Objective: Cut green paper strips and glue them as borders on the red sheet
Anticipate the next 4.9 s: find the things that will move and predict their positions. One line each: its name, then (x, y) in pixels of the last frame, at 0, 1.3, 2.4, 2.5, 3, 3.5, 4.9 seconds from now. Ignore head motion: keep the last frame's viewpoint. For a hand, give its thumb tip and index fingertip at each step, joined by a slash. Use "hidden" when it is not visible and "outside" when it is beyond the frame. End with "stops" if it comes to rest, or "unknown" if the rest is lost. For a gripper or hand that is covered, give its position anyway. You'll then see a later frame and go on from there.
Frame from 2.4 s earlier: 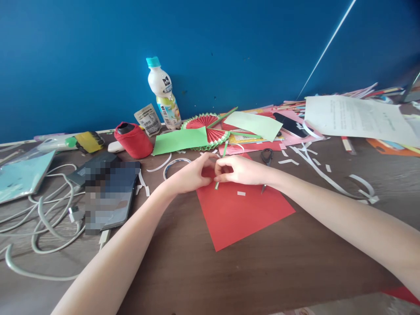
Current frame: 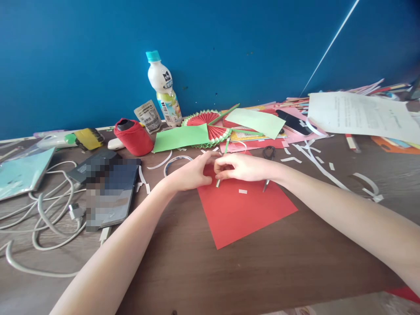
left hand: (209, 180)/(221, 156) (211, 182)/(223, 157) (217, 185)/(222, 152) stops
right hand: (218, 178)/(221, 179) (218, 178)/(221, 180) (219, 178)/(225, 177) (220, 178)/(226, 178) (220, 177)/(228, 178) (219, 177)/(226, 177) (238, 142)/(241, 144)

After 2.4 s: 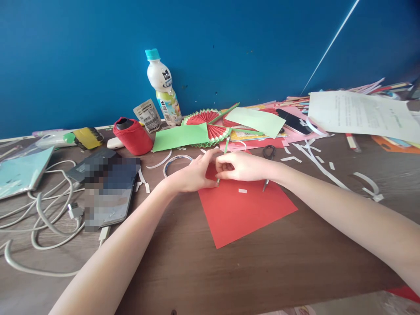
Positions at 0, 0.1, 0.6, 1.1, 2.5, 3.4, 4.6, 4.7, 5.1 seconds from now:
thin green paper strip: (222, 161) (223, 161) (223, 161) (223, 161) (219, 162) (207, 174) stops
long pale paper strip: hidden hidden hidden hidden (239, 153) (245, 157) (227, 157) stops
right hand: (219, 177)/(225, 177) (220, 177)/(225, 177) (220, 177)/(227, 177) (219, 176)/(225, 177) (238, 141)/(240, 143) (235, 154)/(237, 157) (224, 157)/(222, 144) (223, 157)/(222, 146) (226, 151)/(221, 152)

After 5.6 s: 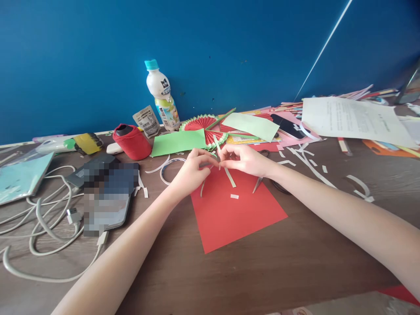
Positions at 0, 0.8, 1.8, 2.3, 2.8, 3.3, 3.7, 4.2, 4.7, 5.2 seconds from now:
left hand: (205, 170)/(218, 169) (225, 178)/(231, 175) (228, 181)/(226, 178) (224, 182)/(225, 179) (225, 183)/(225, 178) (225, 182)/(223, 179) stops
right hand: (219, 165)/(224, 165) (231, 174)/(235, 174) (232, 172)/(234, 175) (232, 172)/(232, 175) (231, 171)/(230, 175) (233, 172)/(235, 175) stops

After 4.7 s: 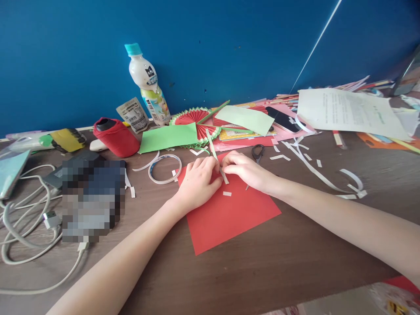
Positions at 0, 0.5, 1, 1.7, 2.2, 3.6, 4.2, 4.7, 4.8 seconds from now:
roll of white double-sided tape: (165, 169) (165, 169) (165, 169) (165, 169) (165, 169) (165, 169) (175, 155) (184, 143) (197, 142)
left hand: (217, 177)/(215, 176) (217, 178)/(216, 175) (215, 178)/(217, 176) (221, 181)/(217, 175) (221, 181)/(216, 176) (221, 181)/(215, 176) (188, 151)/(191, 156) (183, 153)/(182, 156) (197, 156)/(195, 160)
right hand: (225, 169)/(228, 175) (226, 169)/(229, 174) (227, 170)/(228, 174) (227, 172)/(228, 175) (227, 171)/(228, 174) (223, 167)/(224, 168) (225, 166)/(220, 171) (230, 162)/(220, 163) (230, 161)/(218, 152)

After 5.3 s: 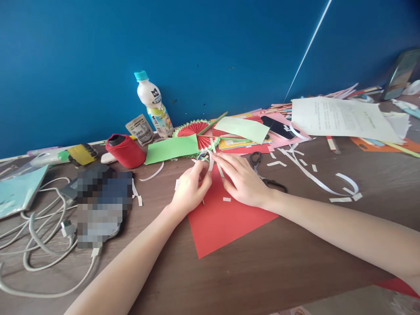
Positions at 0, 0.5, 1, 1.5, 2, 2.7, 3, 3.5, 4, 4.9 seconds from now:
black-handled scissors: (259, 171) (259, 171) (259, 171) (229, 160) (228, 145) (220, 147) (223, 144) (223, 159) (219, 164) (218, 163)
roll of white double-sided tape: (203, 161) (202, 162) (191, 163) (182, 163) (181, 163) (179, 163) (180, 160) (183, 163) (189, 169) (189, 171)
left hand: (208, 174)/(207, 175) (203, 175)/(210, 163) (196, 164)/(197, 156) (190, 162)/(187, 155) (189, 162)/(187, 155) (189, 165)/(185, 154) (189, 158)/(186, 144) (189, 156)/(186, 137) (199, 163)/(199, 142) (200, 164)/(201, 140)
right hand: (226, 176)/(209, 158) (234, 163)/(218, 153) (267, 164)/(253, 167) (242, 154)/(231, 157) (232, 151)/(223, 147) (236, 148)/(223, 151) (230, 154)/(223, 148) (230, 170)/(220, 160) (231, 174)/(214, 160) (230, 174)/(215, 160)

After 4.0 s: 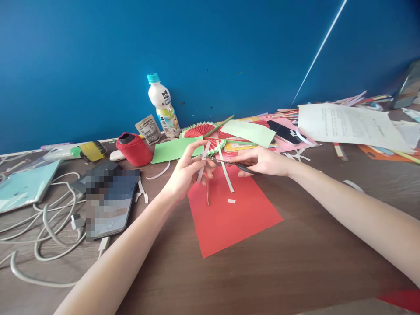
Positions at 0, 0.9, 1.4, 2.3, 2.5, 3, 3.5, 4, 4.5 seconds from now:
black-handled scissors: (231, 164) (230, 163) (233, 162) (232, 151) (232, 155) (229, 170) (231, 168) (228, 172) (228, 173)
roll of white double-sided tape: (198, 168) (199, 170) (199, 169) (195, 164) (190, 166) (175, 170) stops
short piece of white tape: hidden hidden (204, 158) (196, 162) (197, 160) (201, 157) (190, 143) (209, 151) (211, 154)
left hand: (208, 163)/(208, 142) (209, 164)/(211, 141) (206, 165)/(207, 143) (196, 172)/(200, 154) (197, 164)/(200, 164) (197, 152)/(199, 159) (189, 144)/(190, 150) (212, 155)/(211, 158) (216, 157)/(213, 162)
right hand: (238, 175)/(222, 160) (238, 175)/(222, 161) (239, 173)/(225, 163) (232, 168)/(227, 158) (234, 171)/(227, 162) (235, 180)/(225, 171) (230, 178)/(225, 168) (221, 184)/(227, 176) (221, 184)/(222, 176)

